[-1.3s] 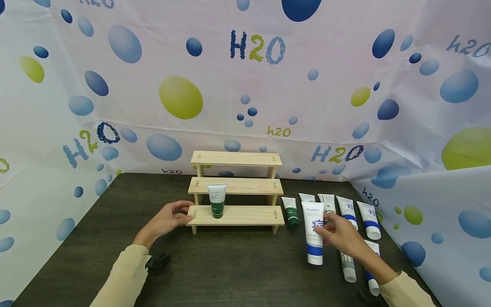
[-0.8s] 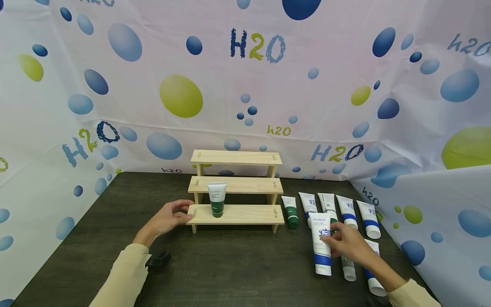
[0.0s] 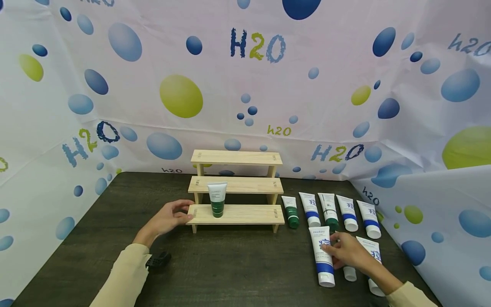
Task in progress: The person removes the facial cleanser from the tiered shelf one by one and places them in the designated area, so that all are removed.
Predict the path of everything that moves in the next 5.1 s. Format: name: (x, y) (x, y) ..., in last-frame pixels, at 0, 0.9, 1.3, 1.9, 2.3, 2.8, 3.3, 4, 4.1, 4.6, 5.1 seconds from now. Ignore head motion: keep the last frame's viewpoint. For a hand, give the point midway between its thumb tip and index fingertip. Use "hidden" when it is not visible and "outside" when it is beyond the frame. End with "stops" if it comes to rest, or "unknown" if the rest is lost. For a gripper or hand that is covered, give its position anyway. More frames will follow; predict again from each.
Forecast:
right hand: (325, 244) (330, 245) (330, 229) (299, 218) (283, 213) (263, 209) (242, 208) (224, 200) (223, 199) (219, 196) (219, 197)

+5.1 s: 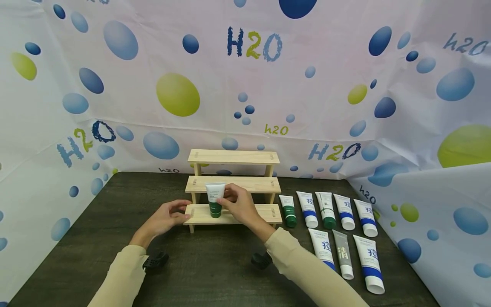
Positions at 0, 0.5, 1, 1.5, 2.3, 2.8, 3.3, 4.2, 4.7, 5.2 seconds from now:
white and green cleanser tube: (216, 200) (220, 202) (231, 202) (248, 205) (280, 218) (294, 231) (295, 242) (297, 252) stops
right hand: (217, 196) (221, 198) (233, 198) (250, 199) (282, 210) (295, 223) (297, 233) (298, 241) stops

